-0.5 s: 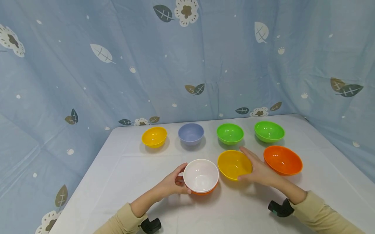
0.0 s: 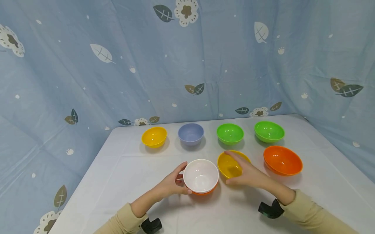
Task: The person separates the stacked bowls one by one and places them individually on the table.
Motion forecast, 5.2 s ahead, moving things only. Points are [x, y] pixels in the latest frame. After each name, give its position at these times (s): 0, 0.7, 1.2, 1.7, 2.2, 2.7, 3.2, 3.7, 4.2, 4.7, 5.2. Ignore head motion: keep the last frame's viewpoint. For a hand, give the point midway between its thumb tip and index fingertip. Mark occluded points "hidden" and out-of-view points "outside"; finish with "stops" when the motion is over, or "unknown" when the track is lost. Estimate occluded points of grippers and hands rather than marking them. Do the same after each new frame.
white bowl: [201, 175] [201, 176] [201, 176] [199, 174] [197, 173] [195, 171] [189, 166] [179, 160] [170, 158] [159, 159] [152, 162]
orange bowl: [203, 181] [203, 181] [202, 181] [201, 179] [198, 176] [196, 174] [196, 173] [195, 173] [194, 172] stops
left hand: [188, 178] [190, 177] [193, 177] [192, 176] [190, 174] [188, 172] [182, 166] [172, 161] [162, 159] [152, 160] [144, 164]
right hand: [224, 167] [211, 176] [209, 176] [207, 175] [204, 173] [203, 172] [202, 171] [202, 171] [202, 172] [202, 173] [197, 173]

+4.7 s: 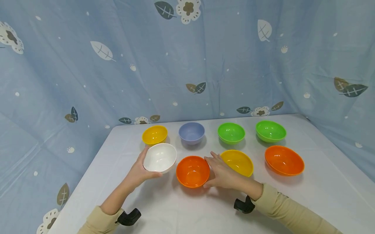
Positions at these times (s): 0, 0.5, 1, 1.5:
white bowl: [160, 159] [152, 161] [148, 164] [147, 165]
left hand: [153, 160] [144, 163] [140, 166] [139, 167]

